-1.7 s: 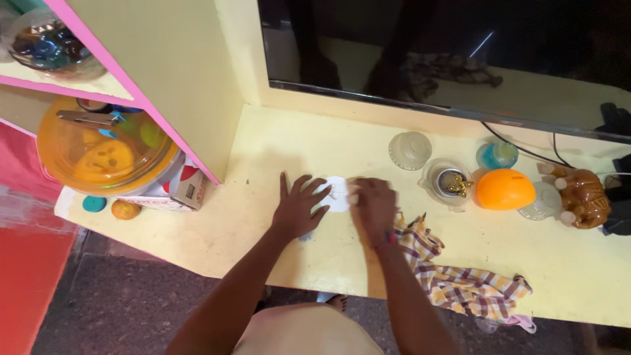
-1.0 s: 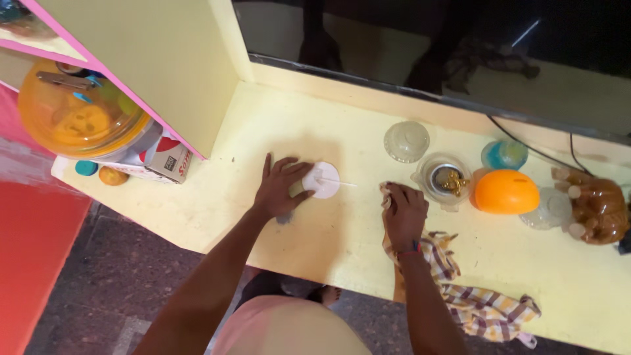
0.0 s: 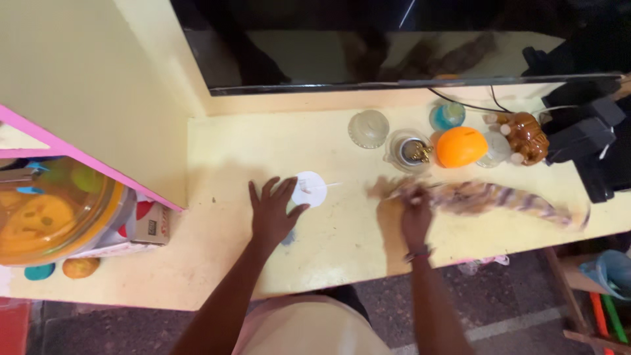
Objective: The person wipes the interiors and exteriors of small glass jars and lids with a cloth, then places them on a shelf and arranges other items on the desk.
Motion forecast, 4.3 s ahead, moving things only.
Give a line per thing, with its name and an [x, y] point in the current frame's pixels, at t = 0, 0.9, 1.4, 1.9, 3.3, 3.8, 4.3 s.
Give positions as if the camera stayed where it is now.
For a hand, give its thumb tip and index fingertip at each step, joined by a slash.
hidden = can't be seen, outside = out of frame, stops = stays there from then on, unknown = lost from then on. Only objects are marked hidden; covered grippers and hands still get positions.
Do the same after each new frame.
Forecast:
plaid cloth: [483, 197] [427, 195] [436, 195] [430, 193] [438, 196] [432, 187] [439, 191]
left hand: [305, 208]/[293, 180] [303, 206]/[303, 186] [303, 204]/[302, 185] [303, 204]/[301, 185] [305, 205]/[303, 186] [304, 202]/[301, 184] [304, 202]/[292, 166]
right hand: [412, 195]/[421, 184] [317, 199]/[310, 186] [355, 187]/[352, 178] [326, 197]/[327, 187] [347, 194]/[341, 186] [342, 194]/[338, 186] [338, 179]/[336, 171]

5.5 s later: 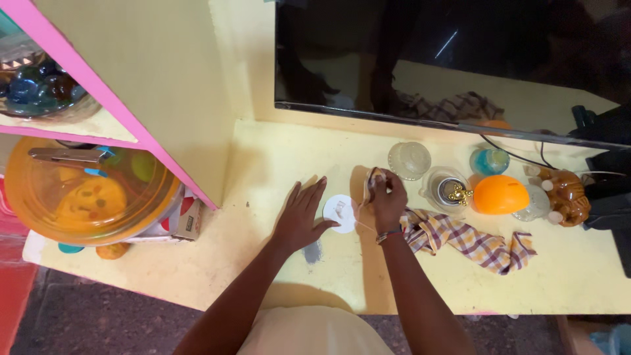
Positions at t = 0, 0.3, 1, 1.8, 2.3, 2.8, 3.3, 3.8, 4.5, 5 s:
plaid cloth: [458, 236] [453, 231] [447, 231] [454, 235] [464, 242] [431, 249] [429, 249] [440, 239] [430, 244] [443, 244]
left hand: [336, 224]/[322, 180] [333, 228]/[322, 181] [333, 228]/[321, 183] [333, 230]/[321, 185] [328, 236]/[327, 195] [308, 223]/[306, 187] [318, 223]/[321, 192] [317, 222]/[324, 193] [316, 231]/[313, 188] [329, 221]/[311, 184]
right hand: [375, 180]/[374, 171] [345, 203]/[340, 196] [335, 203]/[327, 203] [360, 220]/[354, 212] [359, 229]/[354, 220] [328, 219]/[329, 206] [325, 237]/[326, 216] [354, 232]/[348, 221] [324, 219]/[327, 207] [374, 235]/[370, 220]

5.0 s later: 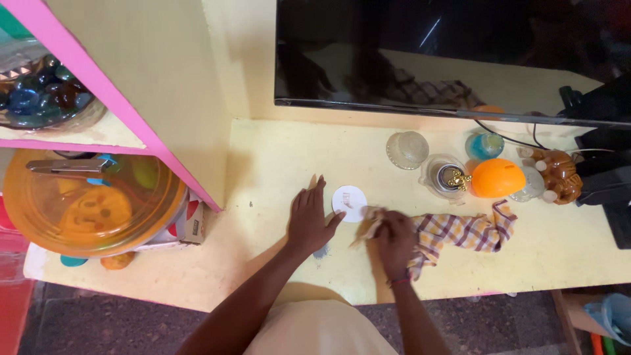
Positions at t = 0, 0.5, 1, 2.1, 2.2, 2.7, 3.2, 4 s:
round white Happy Birthday cake topper: [349, 203] [351, 203] hidden [356, 205] [357, 204] [359, 211] [341, 214] [358, 206]
plaid cloth: [454, 231] [465, 230] [448, 220] [493, 239] [496, 239] [508, 239] [475, 233] [500, 238]
left hand: [340, 213]/[320, 178] [344, 217]/[318, 176] [344, 217]/[315, 178] [352, 218]/[337, 183] [351, 221]/[340, 183] [331, 216]/[349, 206] [336, 227]/[335, 201] [345, 226]/[340, 202]
right hand: [384, 225]/[380, 211] [373, 204]/[371, 192] [343, 196]/[331, 194] [412, 226]/[413, 211] [413, 226]/[413, 211] [416, 228]/[414, 211] [343, 224]/[343, 202] [406, 217]/[398, 207]

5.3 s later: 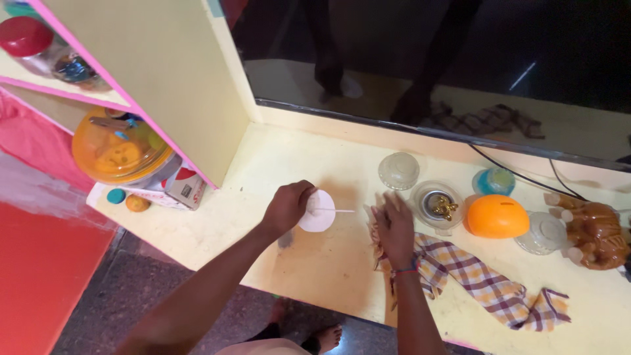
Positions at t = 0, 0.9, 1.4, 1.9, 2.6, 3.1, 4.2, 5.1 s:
round white Happy Birthday cake topper: [317, 211] [308, 149] [205, 128] [179, 108] [49, 6] [93, 24] [127, 41] [63, 24]
plaid cloth: [468, 276] [349, 292] stops
left hand: [313, 189]/[314, 191] [245, 166]/[256, 156] [186, 138]/[191, 129] [74, 118]/[70, 97] [49, 96]/outside [47, 99]/outside [63, 102]/outside [66, 32]/outside
right hand: [373, 210]/[381, 197] [301, 167]/[305, 152] [205, 147]/[209, 134] [173, 126]/[177, 112] [57, 28]/[57, 2] [97, 42]/[101, 22] [132, 60]/[143, 54] [80, 57]/[84, 42]

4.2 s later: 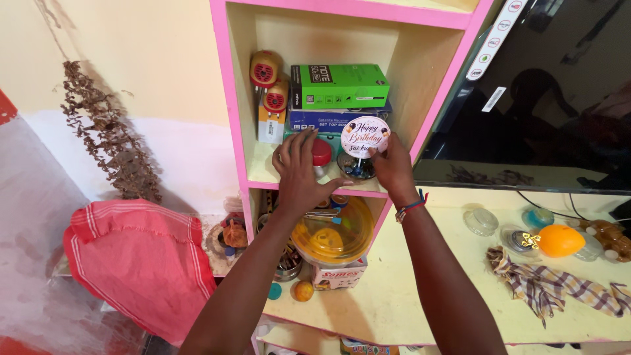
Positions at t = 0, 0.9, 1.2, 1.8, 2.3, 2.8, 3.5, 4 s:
left hand: [345, 183]/[314, 132] [360, 135]/[348, 105] [359, 133]/[349, 107] [363, 132]/[352, 124] [368, 134]/[359, 115] [368, 132]/[361, 111] [366, 133]/[358, 112] [358, 136]/[350, 126]
right hand: [369, 150]/[379, 145] [374, 149]/[383, 140] [380, 153]/[384, 150] [365, 173]/[381, 160] stops

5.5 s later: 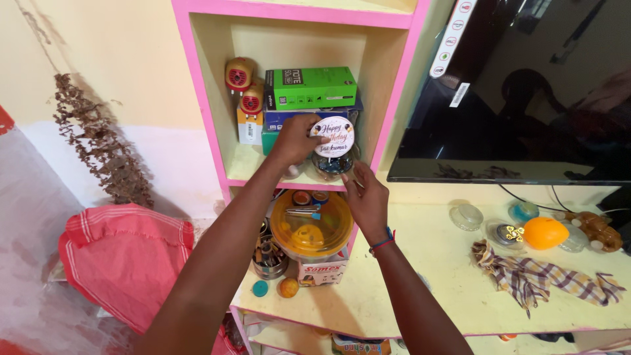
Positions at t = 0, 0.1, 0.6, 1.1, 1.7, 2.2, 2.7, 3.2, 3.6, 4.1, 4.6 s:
plaid cloth: [540, 274] [540, 274] [540, 274] [540, 274] [540, 274] [540, 274] [540, 274] [558, 262] [548, 258] [559, 261] [590, 255]
left hand: [327, 142]/[322, 128] [326, 139]/[322, 126] [328, 144]/[323, 129] [328, 141]/[326, 121] [329, 136]/[329, 113] [313, 150]/[307, 132] [393, 247]/[395, 237] [420, 254]/[419, 241] [472, 265]/[474, 245] [472, 267]/[479, 253] [485, 258]/[473, 252]
right hand: [345, 178]/[357, 163] [345, 180]/[357, 164] [344, 181]/[356, 165] [346, 183]/[359, 168] [347, 186]/[357, 171] [376, 201]/[382, 188] [438, 261]/[448, 248] [481, 270]/[489, 257] [487, 282]/[488, 270] [548, 293]/[544, 283] outside/[630, 266]

